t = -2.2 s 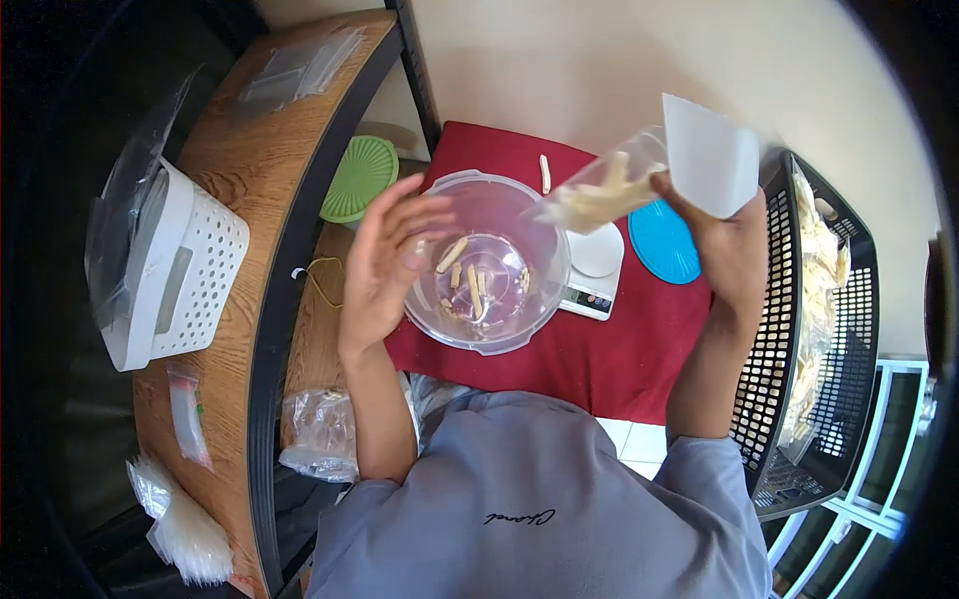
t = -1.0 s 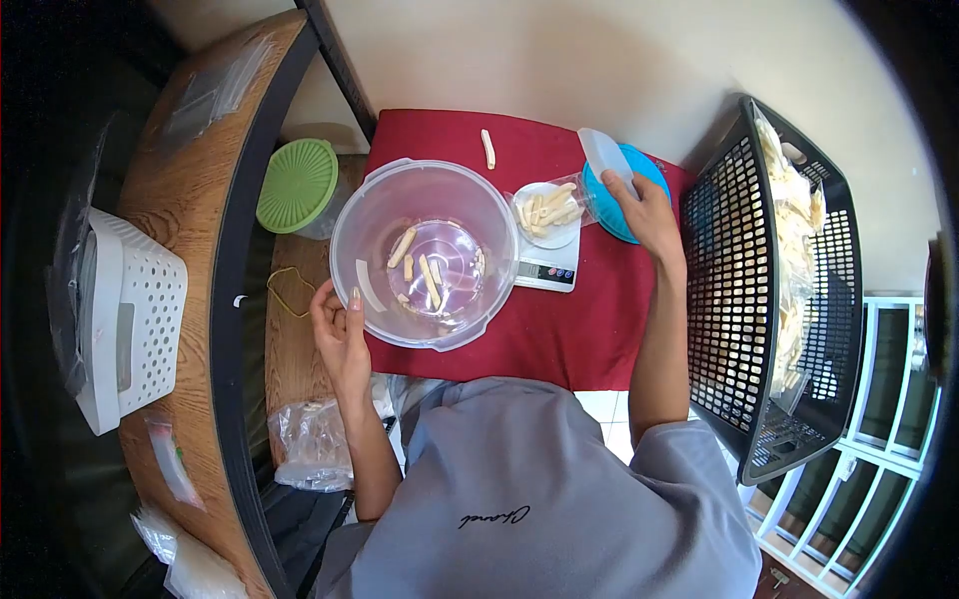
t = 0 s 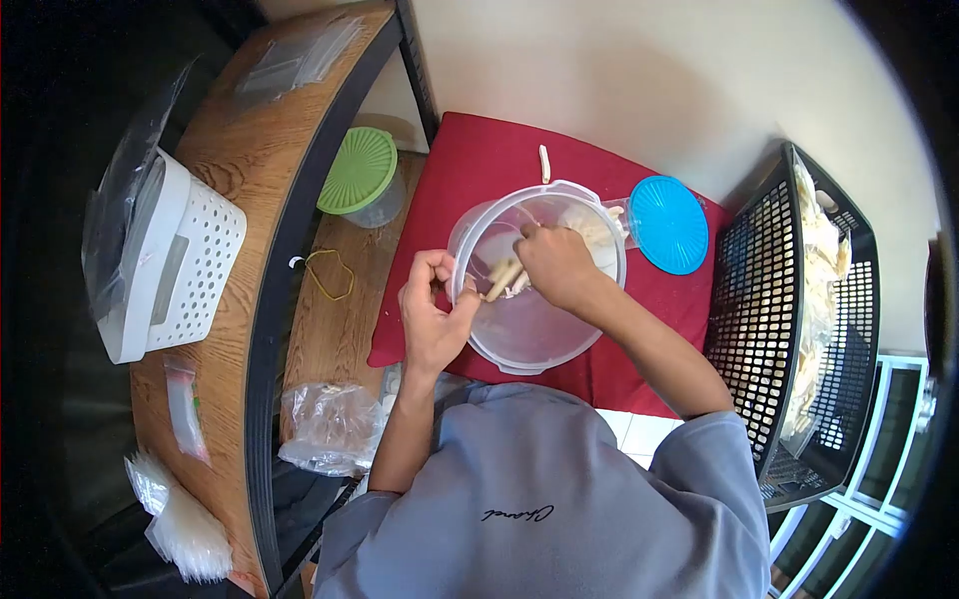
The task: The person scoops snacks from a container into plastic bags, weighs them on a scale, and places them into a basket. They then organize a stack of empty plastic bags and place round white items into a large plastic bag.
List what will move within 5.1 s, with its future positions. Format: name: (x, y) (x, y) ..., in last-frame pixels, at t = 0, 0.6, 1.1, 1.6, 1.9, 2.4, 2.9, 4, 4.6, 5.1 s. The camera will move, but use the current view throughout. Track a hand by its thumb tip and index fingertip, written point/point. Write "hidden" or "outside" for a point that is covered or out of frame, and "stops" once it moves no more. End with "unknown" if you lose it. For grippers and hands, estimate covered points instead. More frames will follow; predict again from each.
small clear bag of snack sticks: (593, 228) (593, 228) (593, 228) (593, 228) (593, 228) (593, 228) (593, 228) (626, 284) (454, 201) (467, 178)
translucent plastic scoop: (527, 240) (532, 275) (520, 274) (508, 273) (501, 273) (478, 218) (530, 161) (589, 138) (507, 129) (495, 112)
clear round plastic container: (535, 280) (543, 284) (550, 288) (553, 291) (548, 292) (498, 235) (472, 208) stops
bunch of pale snack sticks: (505, 279) (515, 286) (505, 286) (495, 286) (489, 286) (480, 220) (523, 163) (587, 149) (530, 143) (498, 146)
left hand: (468, 280)/(454, 267) (496, 286)/(484, 271) (519, 313)/(512, 293) (517, 324)/(507, 303) (488, 303)/(477, 287) (423, 237)/(415, 229) (407, 235)/(387, 221) (636, 307)/(629, 246) (497, 205)/(421, 143) (502, 176)/(435, 123)
right hand: (535, 257)/(531, 249) (563, 274)/(559, 270) (571, 291)/(571, 279) (543, 299)/(543, 295) (511, 270)/(512, 273) (510, 212)/(514, 215) (568, 154)/(585, 178) (626, 134)/(649, 163) (545, 99)/(594, 106) (523, 93)/(535, 79)

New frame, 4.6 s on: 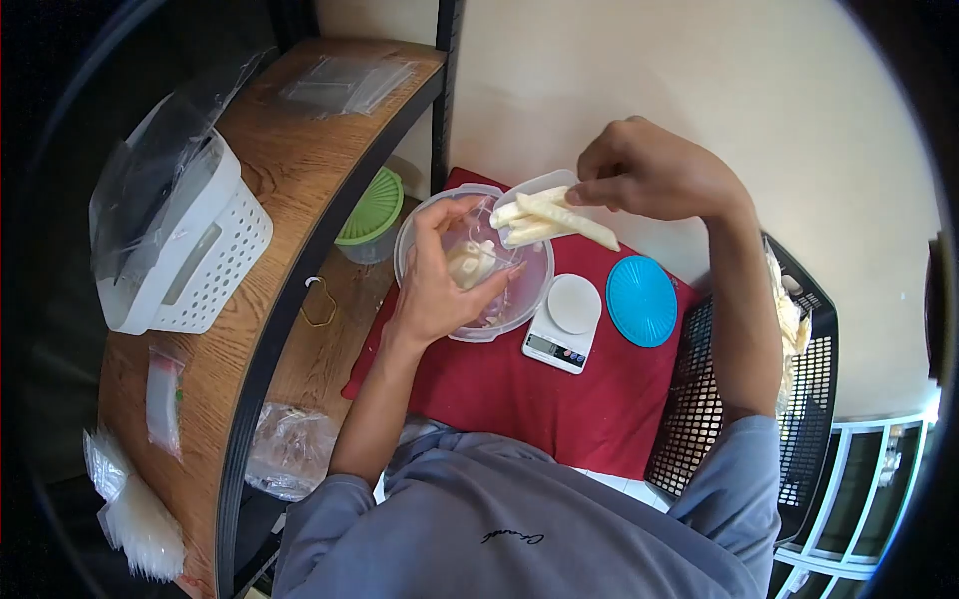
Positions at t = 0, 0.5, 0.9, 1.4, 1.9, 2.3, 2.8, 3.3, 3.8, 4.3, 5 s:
small clear bag of snack sticks: (474, 258) (486, 239) (478, 224) (459, 220) (472, 248) (476, 263) (486, 257) (483, 252) (485, 254) (483, 269) (487, 258)
translucent plastic scoop: (539, 207) (526, 187) (515, 162) (545, 103) (520, 205) (508, 191) (524, 189) (583, 120) (509, 196) (497, 209) (501, 178)
bunch of pale snack sticks: (544, 217) (512, 213) (491, 207) (464, 203) hidden hidden hidden hidden hidden hidden hidden
left hand: (512, 268)/(463, 202) (519, 243)/(473, 185) (513, 229)/(461, 177) (486, 221)/(425, 181) (489, 247)/(455, 204) (469, 232)/(433, 181) (488, 230)/(478, 186) (509, 257)/(504, 211) stops
right hand: (576, 188)/(611, 200) (553, 176)/(564, 165) (535, 143)/(550, 131) (587, 109)/(593, 134) (565, 193)/(560, 224) (537, 218)/(525, 237) (515, 233)/(499, 226) (602, 170)/(599, 171) (562, 206)/(559, 196) (563, 229)/(555, 207) (554, 217)/(558, 204)

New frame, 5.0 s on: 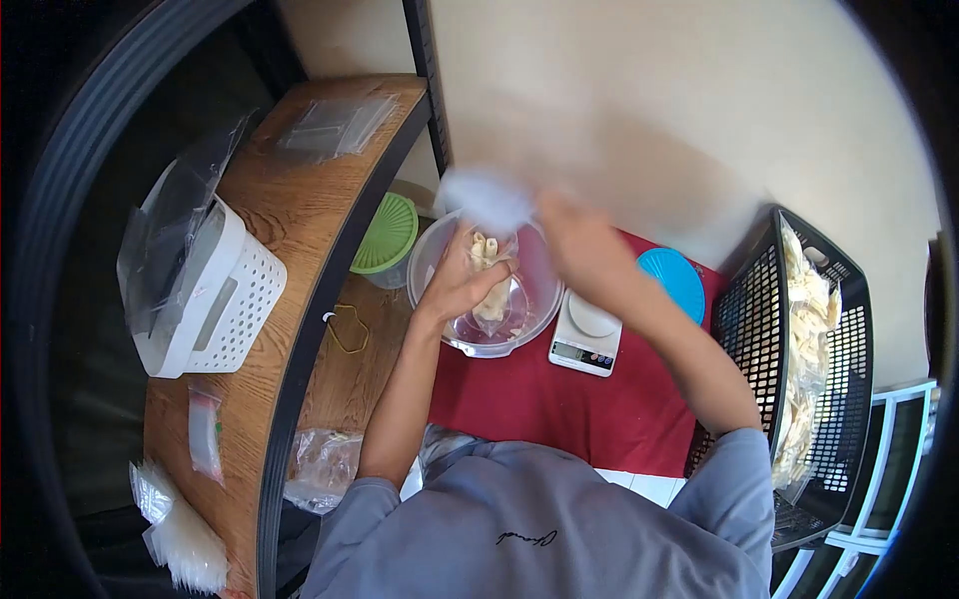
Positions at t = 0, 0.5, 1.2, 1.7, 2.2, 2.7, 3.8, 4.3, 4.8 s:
small clear bag of snack sticks: (491, 276) (446, 270) (498, 274) (554, 319) (564, 335) (558, 349) (608, 337) (609, 304) (609, 304)
translucent plastic scoop: (489, 198) (505, 271) hidden hidden hidden hidden hidden (489, 291) (489, 291)
left hand: (510, 267)/(499, 225) (454, 250)/(434, 203) (494, 238)/(470, 212) (554, 257)/(558, 264) (556, 277)/(556, 285) (576, 302)/(574, 302) (560, 279)/(555, 296) (436, 345)/(450, 331) (455, 394)/(461, 372)
right hand: (546, 228)/(548, 214) (534, 273)/(548, 271) (507, 283)/(522, 242) (589, 299)/(582, 288) (617, 306)/(608, 302) (581, 318)/(580, 317) (644, 319)/(641, 325) (659, 317)/(663, 317) (657, 372)/(651, 370)

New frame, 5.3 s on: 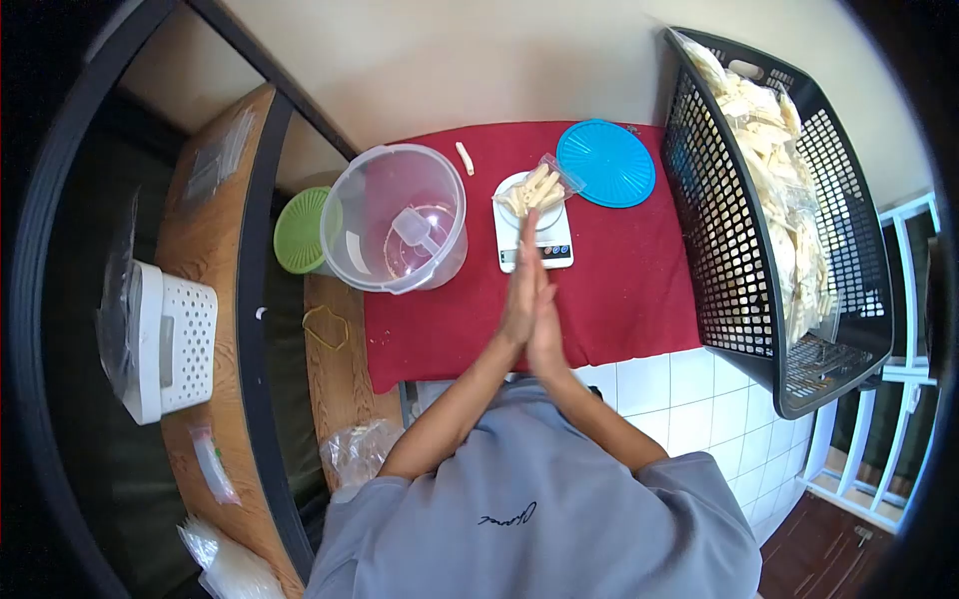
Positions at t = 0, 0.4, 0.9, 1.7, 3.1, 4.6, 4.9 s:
small clear bag of snack sticks: (536, 189) (536, 189) (536, 194) (549, 424) hidden hidden hidden
blue round lid: (605, 163) (605, 163) (605, 163) (605, 163) (605, 163) (611, 160) (492, 178)
left hand: (530, 264)/(543, 231) (551, 268)/(552, 228) (457, 351)/(459, 323) (530, 386)/(540, 375) (764, 193)/(756, 145) (374, 200)/(377, 188) (310, 255)/(297, 246)
right hand: (555, 279)/(538, 243) (583, 296)/(545, 269) (567, 185)/(569, 191) (589, 392)/(578, 388) (675, 390)/(667, 385) (645, 203)/(646, 196) (560, 191)/(557, 186)

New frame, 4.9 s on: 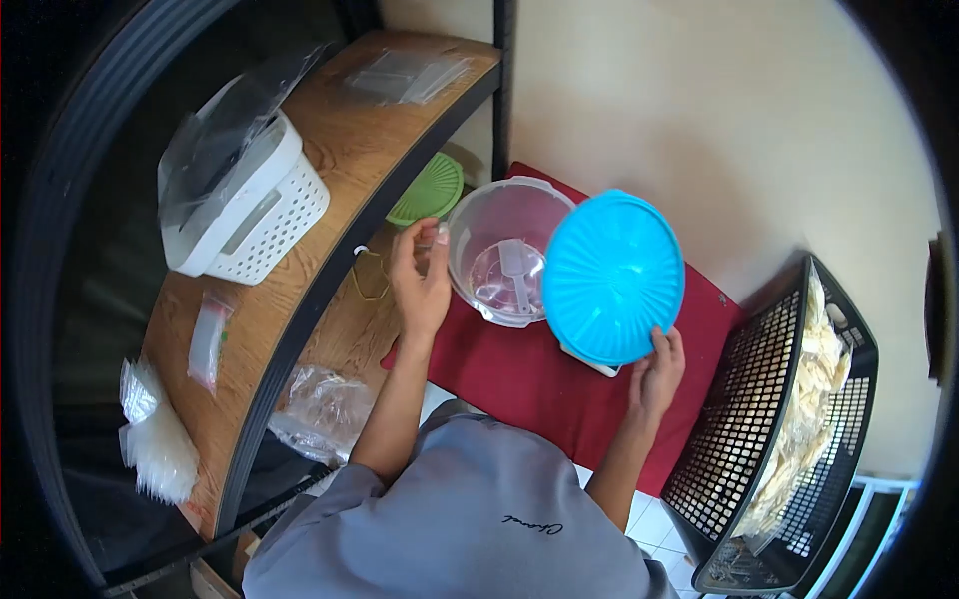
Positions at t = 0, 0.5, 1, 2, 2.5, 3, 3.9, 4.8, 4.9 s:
clear round plastic container: (508, 253) (525, 279) (524, 281) hidden hidden (372, 299) stops
blue round lid: (613, 279) (519, 248) (520, 255) (374, 310) (387, 302) (342, 292) stops
left hand: (444, 238)/(435, 219) (459, 241)/(451, 249) (463, 243)/(451, 261) (316, 327)/(313, 322) (338, 321)/(333, 318) (339, 325)/(346, 332) (376, 429)/(365, 422) (362, 406)/(351, 400) (362, 407)/(352, 400)
right hand: (658, 331)/(658, 325) (570, 261)/(584, 256) (568, 271)/(575, 271) (488, 379)/(477, 372) (493, 397)/(487, 393) (536, 450)/(532, 448) (462, 542)/(484, 526) (455, 546)/(479, 530) (455, 548)/(480, 533)

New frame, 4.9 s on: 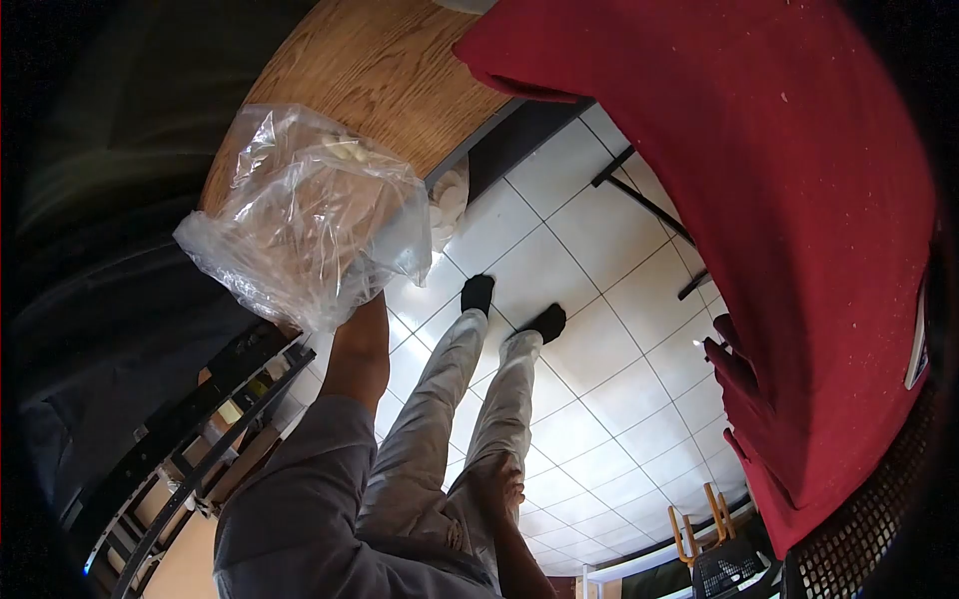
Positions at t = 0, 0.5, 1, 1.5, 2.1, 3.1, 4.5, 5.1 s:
large plastic bag of round white crackers: (445, 207) (451, 202) (473, 201) (533, 283) outside hidden hidden hidden
left hand: (378, 207)/(364, 192) (397, 203)/(387, 185) (437, 215)/(430, 198) (482, 317)/(483, 297) outside unknown
right hand: (471, 475)/(512, 457) (470, 474)/(512, 455) (475, 477)/(519, 458) (509, 459)/(532, 450) outside unknown

